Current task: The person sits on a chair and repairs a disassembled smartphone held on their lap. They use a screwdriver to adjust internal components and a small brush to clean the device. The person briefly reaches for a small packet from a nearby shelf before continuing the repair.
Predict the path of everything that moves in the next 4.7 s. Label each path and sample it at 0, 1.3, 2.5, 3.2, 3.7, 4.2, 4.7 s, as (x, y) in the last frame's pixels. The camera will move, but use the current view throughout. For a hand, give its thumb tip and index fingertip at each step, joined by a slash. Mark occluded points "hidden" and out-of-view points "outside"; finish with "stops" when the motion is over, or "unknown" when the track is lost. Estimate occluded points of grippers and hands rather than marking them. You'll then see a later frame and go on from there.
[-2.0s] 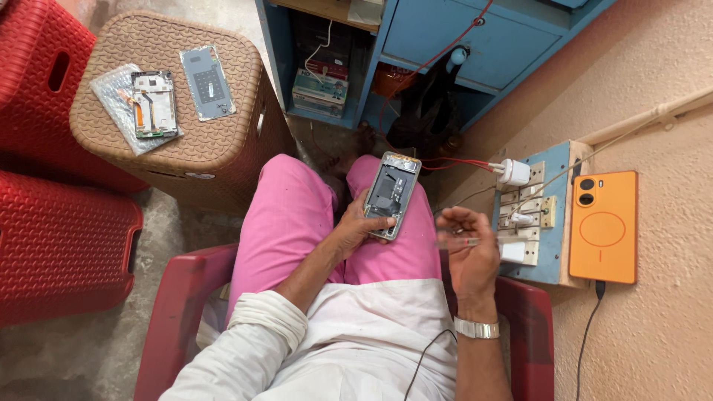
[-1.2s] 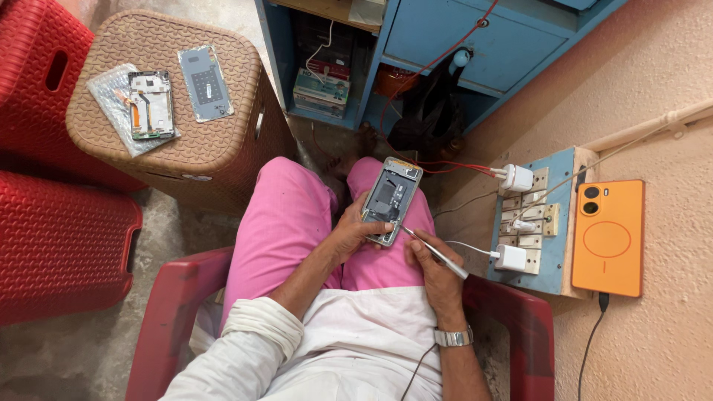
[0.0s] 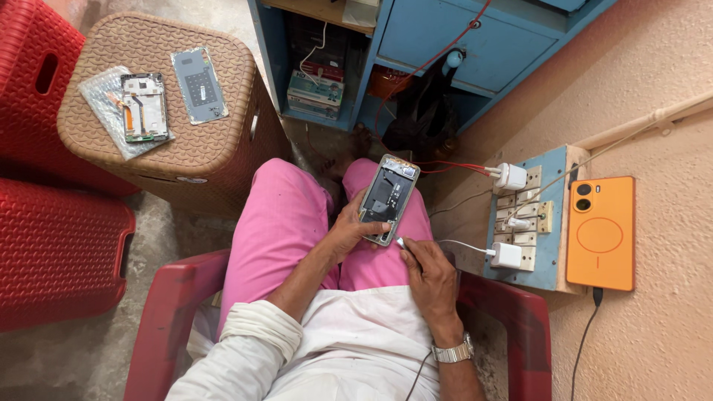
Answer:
slim silver screwdriver: (410, 254) (401, 242) stops

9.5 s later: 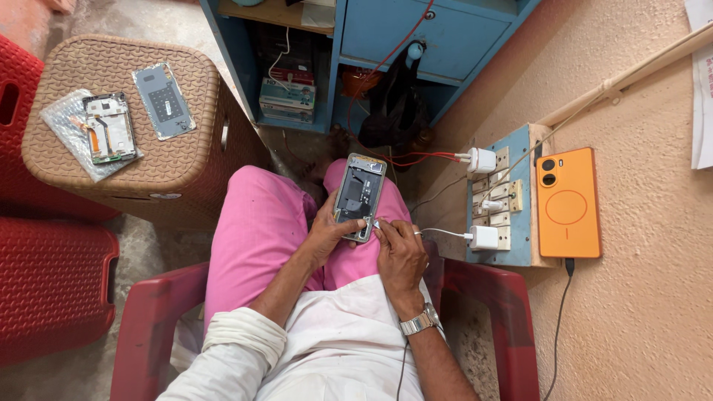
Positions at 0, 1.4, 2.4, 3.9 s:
right hand: (375, 231)/(381, 220) (377, 230)/(382, 219) (381, 231)/(386, 223) (384, 216)/(390, 221)

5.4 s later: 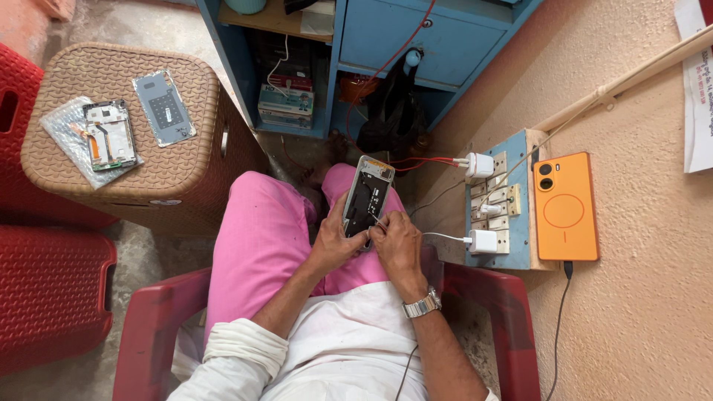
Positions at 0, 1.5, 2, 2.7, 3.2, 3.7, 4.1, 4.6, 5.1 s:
slim silver screwdriver: (382, 226) (386, 223) (399, 220) (382, 223) (399, 223) (383, 224) (411, 211) (422, 215) (407, 216)
right hand: (377, 225)/(385, 226) (380, 225)/(388, 225) (387, 217)/(387, 223) (376, 225)/(386, 223) (383, 222)/(385, 219) (378, 225)/(386, 224) (410, 210)/(416, 209) (418, 214)/(422, 210) (382, 216)/(385, 219)

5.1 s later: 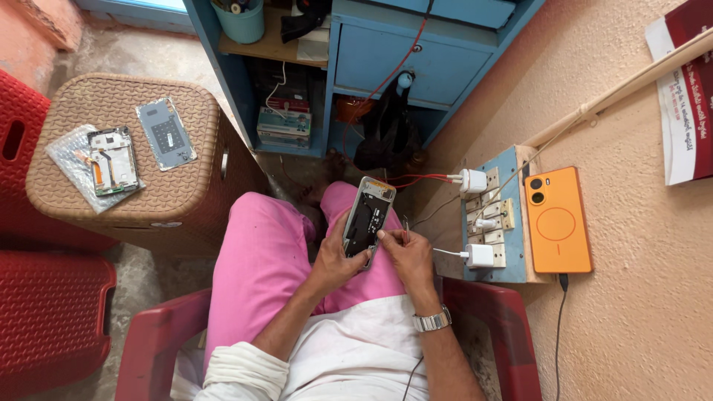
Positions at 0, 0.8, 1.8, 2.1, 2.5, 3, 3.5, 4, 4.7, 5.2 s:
slim silver screwdriver: (404, 232) (400, 231) (391, 234) (394, 231) (407, 226) (424, 239) (442, 232) (429, 237) (399, 235) (396, 233)
right hand: (380, 232)/(383, 235) (382, 237)/(385, 237) (383, 235)/(388, 234) (384, 232)/(388, 240) (398, 222)/(395, 231) (413, 234)/(410, 238) (429, 226)/(420, 233) (411, 232)/(416, 230) (382, 235)/(387, 239) (388, 229)/(392, 237)

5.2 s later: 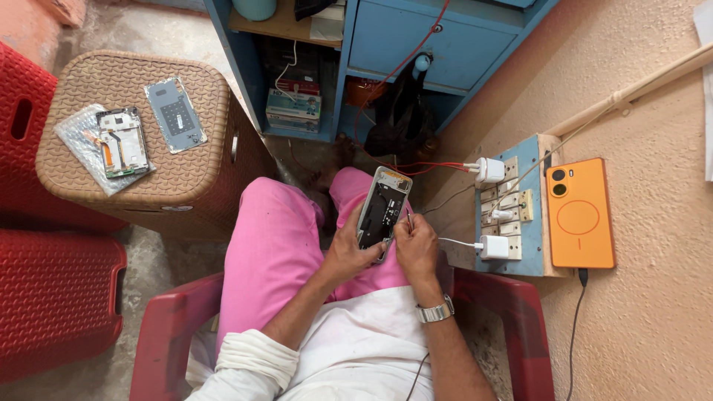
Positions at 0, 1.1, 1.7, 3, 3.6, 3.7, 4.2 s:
slim silver screwdriver: (409, 222) (457, 218) (416, 213) (409, 213) (448, 184) (456, 179) outside
small dark phone component: hidden hidden hidden (396, 216) (414, 206) (417, 201) outside
right hand: (400, 217)/(404, 225) (442, 212)/(441, 225) (398, 226)/(406, 196) (395, 222)/(401, 213) (422, 197)/(423, 200) (429, 191)/(430, 194) outside

